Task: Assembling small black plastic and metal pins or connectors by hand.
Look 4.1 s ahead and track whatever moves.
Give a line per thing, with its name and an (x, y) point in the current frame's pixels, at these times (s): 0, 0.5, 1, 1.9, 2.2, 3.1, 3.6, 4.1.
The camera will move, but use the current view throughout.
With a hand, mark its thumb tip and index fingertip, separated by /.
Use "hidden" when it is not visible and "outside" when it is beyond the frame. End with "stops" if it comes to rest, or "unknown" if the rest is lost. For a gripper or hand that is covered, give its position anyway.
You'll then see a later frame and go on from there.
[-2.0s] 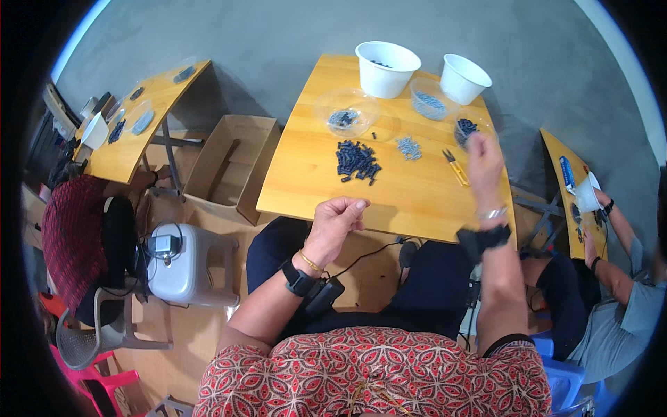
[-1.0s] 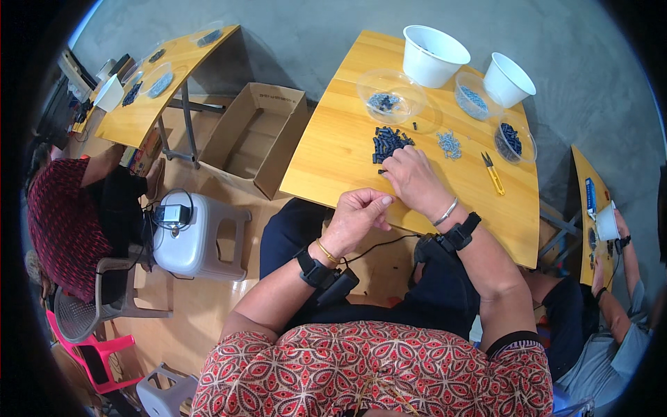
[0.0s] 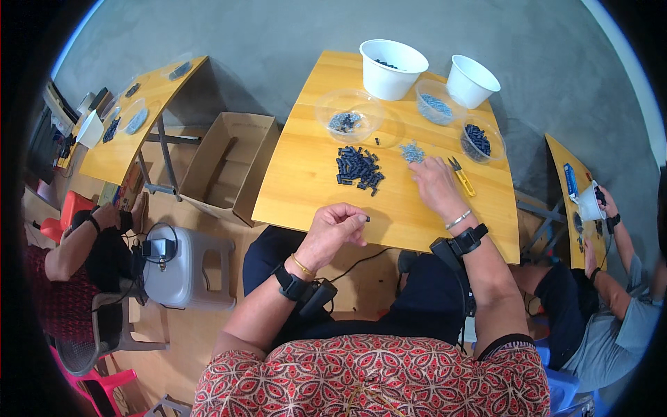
small black plastic connector: (368, 219) (366, 215) (366, 213) (357, 205) (362, 211) (382, 229) stops
small grey pin: hidden hidden hidden hidden hidden (400, 227) (389, 228) (387, 230)
left hand: (361, 219)/(364, 221) (359, 216)/(363, 216) (358, 214)/(363, 213) (347, 205)/(354, 207) (352, 213)/(358, 211) (370, 229)/(379, 224) (371, 229)/(379, 233) (372, 230)/(380, 233)
right hand: (417, 179)/(413, 172) (415, 191)/(412, 182) (418, 184)/(417, 181) (416, 188)/(416, 183) (411, 189)/(412, 188) (405, 228)/(400, 222) (393, 228)/(393, 226) (393, 229)/(392, 230)

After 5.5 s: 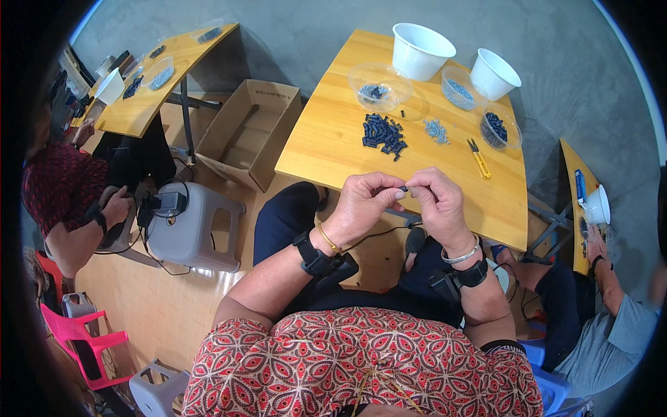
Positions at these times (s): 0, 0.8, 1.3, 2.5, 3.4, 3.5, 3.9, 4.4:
small black plastic connector: (403, 189) (400, 189) (382, 183) (394, 190) (397, 210) (397, 214) (397, 205) (396, 194)
small grey pin: (407, 189) (404, 189) (385, 183) (398, 190) hidden hidden hidden hidden
small black plastic sleeve: hidden hidden hidden (405, 190) (400, 211) (400, 210) (401, 206) (399, 195)
left hand: (400, 195)/(404, 189) (396, 193)/(399, 192) (377, 187)/(383, 188) (387, 192)/(392, 189) (389, 210)/(392, 214) (391, 213)/(394, 219) (390, 208)/(392, 207) (389, 190)/(393, 188)
right hand: (411, 188)/(411, 187) (411, 201)/(413, 173) (410, 169)/(408, 162) (409, 192)/(409, 190) (411, 219)/(405, 220) (411, 224)/(401, 223) (416, 205)/(414, 199) (402, 200)/(403, 198)

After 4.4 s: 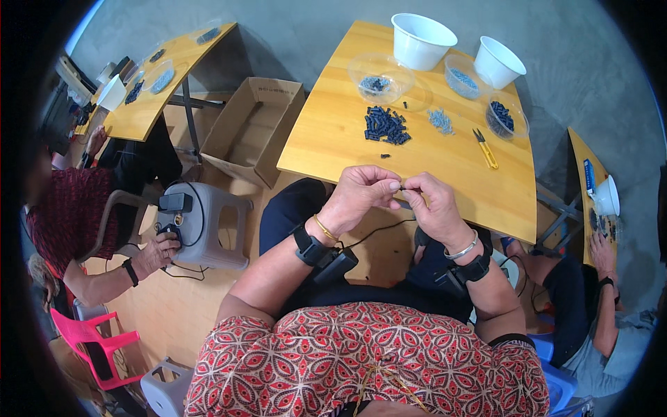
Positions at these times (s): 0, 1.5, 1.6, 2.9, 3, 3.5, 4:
small black plastic connector: (400, 188) hidden hidden (413, 183) (414, 186) (417, 183) hidden
small black plastic sleeve: (403, 189) hidden hidden (421, 183) (421, 186) (424, 183) hidden
left hand: (393, 185)/(397, 182) (399, 187)/(398, 189) (398, 186)/(398, 188) (405, 184)/(409, 184) (406, 190)/(410, 187) (405, 184)/(407, 187) (375, 166)/(379, 168)
right hand: (407, 194)/(407, 192) (409, 165)/(407, 170) (408, 165)/(407, 170) (424, 188)/(425, 183) (424, 190)/(425, 185) (423, 188)/(422, 181) (505, 115)/(509, 109)

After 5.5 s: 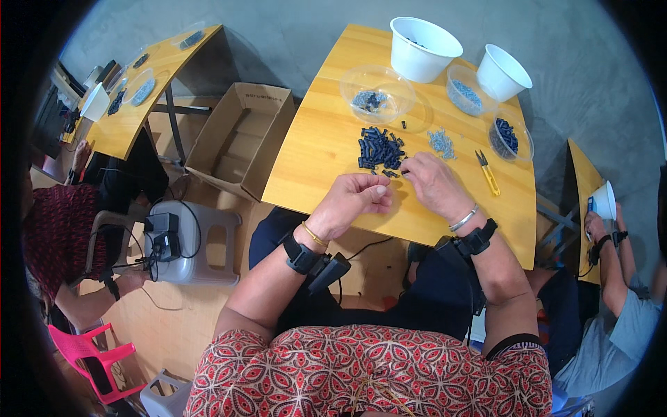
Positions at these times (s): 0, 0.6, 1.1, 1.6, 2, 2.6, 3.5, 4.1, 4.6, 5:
small black plastic connector: (404, 172) (398, 224) (389, 205) (390, 204) (408, 221) (416, 243) (411, 238) (408, 235) (410, 236) (409, 243)
small grey pin: hidden hidden hidden hidden (440, 221) (426, 243) hidden hidden (415, 241) (413, 250)
left hand: (381, 189)/(388, 184) (389, 223)/(392, 228) (383, 208)/(385, 206) (383, 209)/(387, 206) (398, 224)/(406, 220) (404, 248)/(412, 241) (403, 243)/(411, 231) (402, 243)/(406, 232) (404, 243)/(405, 236) (404, 248)/(404, 247)
right hand: (410, 178)/(409, 173) (396, 233)/(395, 226) (443, 157)/(444, 155) (446, 171)/(445, 173) (445, 223)/(437, 216) (429, 244)/(428, 243) (417, 242)/(418, 242) (426, 236)/(428, 234) (421, 239)/(421, 239) (420, 245)/(417, 247)

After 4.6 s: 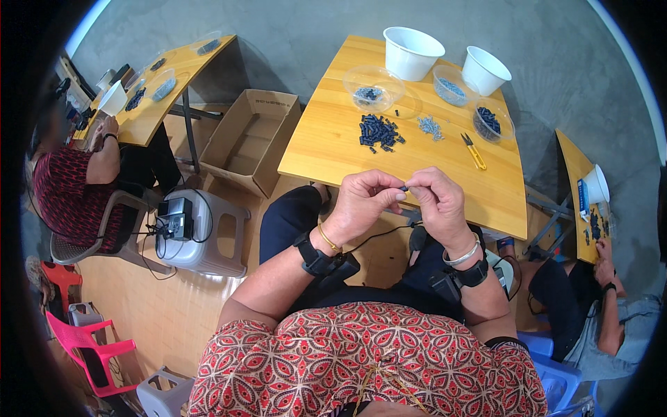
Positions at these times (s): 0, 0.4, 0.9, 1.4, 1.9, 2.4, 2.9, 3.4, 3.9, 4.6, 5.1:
small black plastic connector: (403, 189) (404, 197) (399, 187) (391, 189) (365, 172) (375, 174) (390, 185) (391, 190) stops
small grey pin: (407, 189) (406, 197) (404, 186) (385, 179) (368, 173) (379, 175) (393, 185) hidden hidden hidden hidden
small black plastic sleeve: hidden hidden hidden hidden hidden (393, 169) (400, 184) (395, 191) (396, 192) (400, 190) (396, 194)
left hand: (399, 194)/(400, 189) (399, 201)/(400, 200) (394, 192)/(395, 190) (387, 193)/(389, 192) (362, 177)/(362, 177) (368, 179)/(373, 176) (382, 190)/(387, 185) (384, 192)/(388, 189) (386, 195)/(390, 193) stops
right hand: (412, 187)/(412, 185) (413, 193)/(409, 194) (420, 186)/(416, 169) (390, 204)/(391, 178) (376, 155)/(379, 152) (395, 170)/(395, 170) (406, 182)/(403, 182) (398, 189)/(402, 191) (399, 192)/(403, 197) (403, 189)/(406, 192) (399, 194)/(403, 199)

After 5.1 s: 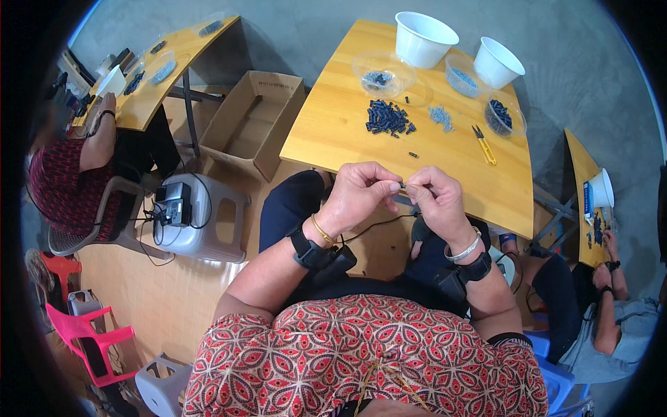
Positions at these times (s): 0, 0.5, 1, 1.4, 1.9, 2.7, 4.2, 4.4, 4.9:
small black plastic connector: (401, 186) (406, 190) (399, 181) (403, 180) (405, 171) hidden (399, 157) (406, 166) (430, 199)
small black plastic sleeve: (405, 187) (409, 189) (405, 181) (406, 182) (409, 171) hidden hidden hidden (436, 198)
left hand: (395, 187)/(398, 187) (399, 189)/(403, 190) (391, 183)/(395, 181) (395, 181)/(399, 177) (403, 174)/(403, 169) (399, 179)/(400, 176) (402, 167)/(395, 169) (409, 165)/(402, 174) (423, 203)/(424, 208)
right hand: (408, 187)/(412, 192) (411, 189)/(413, 192) (423, 178)/(414, 172) (406, 189)/(406, 184) (412, 179)/(412, 179) (415, 139)/(410, 131) (425, 158)/(425, 154) (414, 184)/(420, 170) (436, 201)/(436, 194)

